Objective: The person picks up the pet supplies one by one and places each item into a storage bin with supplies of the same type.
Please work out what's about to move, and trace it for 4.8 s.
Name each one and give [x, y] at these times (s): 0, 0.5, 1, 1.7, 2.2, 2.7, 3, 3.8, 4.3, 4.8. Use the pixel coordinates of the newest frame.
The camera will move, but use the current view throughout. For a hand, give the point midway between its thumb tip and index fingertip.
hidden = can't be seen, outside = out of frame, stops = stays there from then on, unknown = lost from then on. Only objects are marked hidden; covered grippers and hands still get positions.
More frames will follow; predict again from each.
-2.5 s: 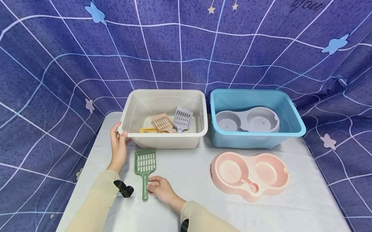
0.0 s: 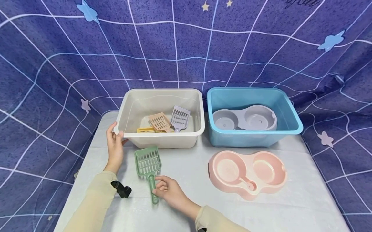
green litter scoop: [149, 168] [150, 169] [150, 167] [149, 158] [149, 149] [147, 142] [147, 137] [149, 124] [150, 118] [151, 113]
right hand: [149, 185] [150, 187] [151, 188] [151, 179] [150, 170] [148, 162] [147, 157] [148, 142] [149, 135] [150, 129]

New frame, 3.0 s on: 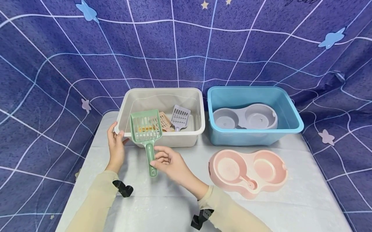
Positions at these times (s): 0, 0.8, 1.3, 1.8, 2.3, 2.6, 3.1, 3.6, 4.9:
green litter scoop: [147, 136] [149, 123] [150, 117] [151, 112] [153, 108] [153, 107] [153, 110] [156, 123] [156, 123]
right hand: [148, 156] [148, 141] [149, 134] [151, 128] [152, 124] [153, 122] [152, 121] [153, 119] [181, 125]

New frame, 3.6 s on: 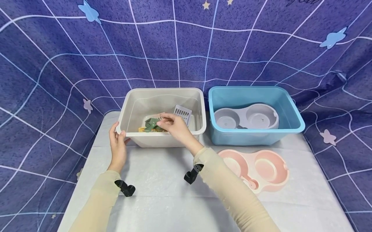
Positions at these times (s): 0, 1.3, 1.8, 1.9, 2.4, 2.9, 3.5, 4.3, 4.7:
right hand: [155, 119] [182, 125] [201, 127] [204, 128] [222, 132] [241, 135] [264, 133] [293, 129] [304, 127]

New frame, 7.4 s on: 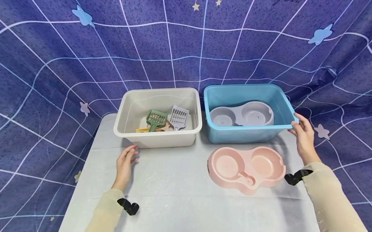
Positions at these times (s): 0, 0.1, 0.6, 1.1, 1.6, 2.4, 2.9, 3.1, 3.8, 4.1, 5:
left hand: [131, 147] [134, 147] [149, 149] [170, 152] [188, 154] [204, 158] [208, 159] [209, 159] [211, 158] [211, 157] [204, 156]

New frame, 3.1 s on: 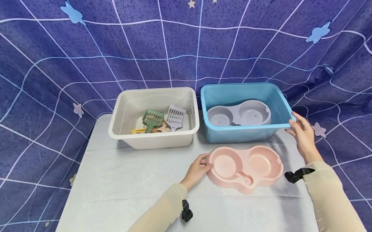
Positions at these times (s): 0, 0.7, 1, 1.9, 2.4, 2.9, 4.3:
pink double pet bowl: [244, 167] [245, 166] [245, 166] [238, 166] [233, 166] [230, 167] [231, 144]
left hand: [207, 159] [208, 158] [209, 157] [202, 156] [196, 156] [191, 155] [178, 137]

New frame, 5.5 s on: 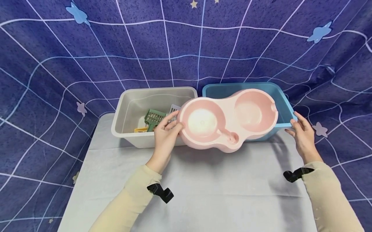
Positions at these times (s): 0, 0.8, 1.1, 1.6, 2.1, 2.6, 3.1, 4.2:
pink double pet bowl: [228, 119] [233, 108] [234, 103] [237, 98] [241, 97] [246, 99] [246, 104] [243, 107]
left hand: [176, 119] [183, 105] [186, 99] [195, 89] [202, 87] [210, 90] [211, 96] [207, 104]

